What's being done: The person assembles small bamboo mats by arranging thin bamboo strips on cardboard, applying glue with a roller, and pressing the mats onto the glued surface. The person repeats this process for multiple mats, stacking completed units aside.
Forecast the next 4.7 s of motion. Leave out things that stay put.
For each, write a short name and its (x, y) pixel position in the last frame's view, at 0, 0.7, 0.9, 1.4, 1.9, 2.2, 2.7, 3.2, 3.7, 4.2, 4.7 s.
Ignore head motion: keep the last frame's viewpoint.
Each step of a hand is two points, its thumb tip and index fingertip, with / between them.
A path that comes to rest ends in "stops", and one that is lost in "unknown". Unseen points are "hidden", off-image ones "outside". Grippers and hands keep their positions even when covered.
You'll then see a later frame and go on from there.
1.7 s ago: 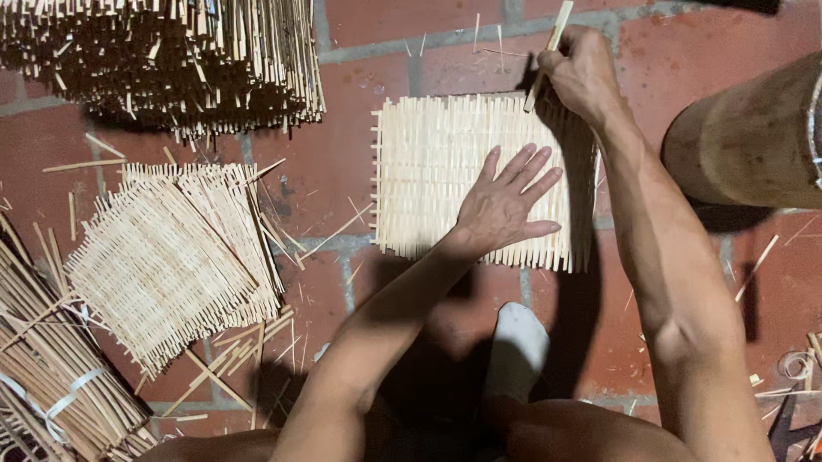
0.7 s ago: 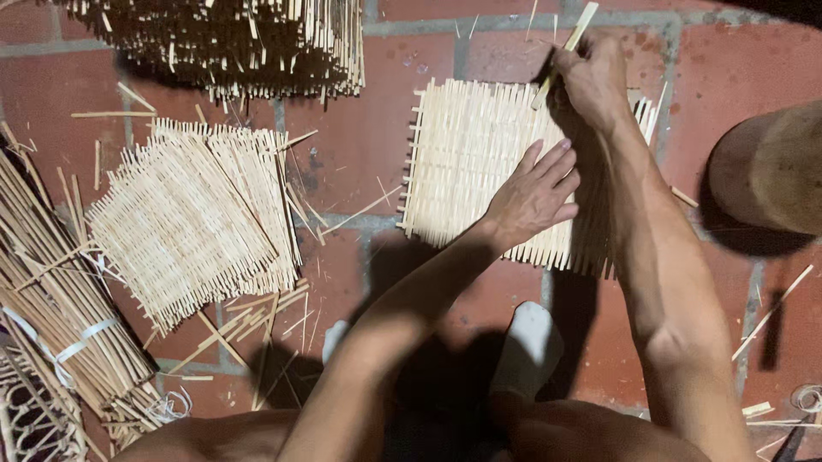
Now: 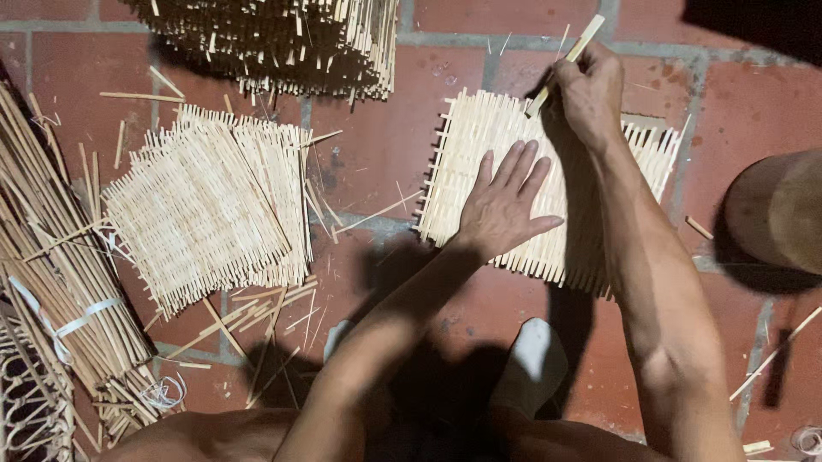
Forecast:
flat wide bamboo stick: (565, 65) (564, 70) (562, 70) (552, 63) (548, 65) (553, 64) (525, 65) (568, 74) (593, 68) (661, 95) (670, 90)
left hand: (559, 222)/(542, 157) (565, 225)/(548, 162) (567, 224)/(551, 159) (558, 228)/(548, 168) (560, 229)/(551, 166) (551, 224)/(544, 171) (551, 229)/(544, 172) (560, 224)/(547, 160) (559, 226)/(543, 161) (601, 254)/(602, 198) (598, 250)/(598, 193)
right hand: (565, 62)/(560, 68) (564, 70)/(563, 72) (563, 73)/(560, 74) (552, 59)/(546, 61) (545, 70)/(541, 73) (550, 59)/(547, 64) (531, 60)/(528, 64) (569, 71)/(562, 73) (603, 55)/(597, 67) (664, 79)/(655, 92) (679, 79)/(669, 92)

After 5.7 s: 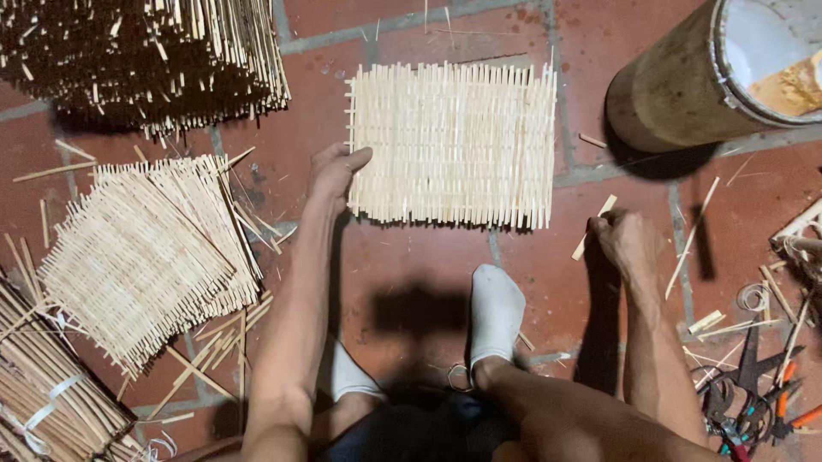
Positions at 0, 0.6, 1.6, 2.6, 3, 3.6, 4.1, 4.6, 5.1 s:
woven bamboo mat: (452, 146) (436, 161) (421, 261) (426, 271) stops
glue roller with black handle: (791, 87) (791, 87) hidden outside (741, 34) outside outside outside outside
left hand: (369, 150)/(367, 148) (367, 194)/(370, 181) (350, 273)/(315, 235) (344, 178)/(338, 167) (325, 198)/(317, 188) (383, 169)/(352, 146) (386, 165)/(358, 141) (385, 161)/(361, 141) (383, 163)/(374, 147)
right hand: (598, 217)/(608, 220) (552, 185)/(553, 182) (506, 293)/(515, 296) outside (773, 36)/outside outside outside outside outside/(821, 99)

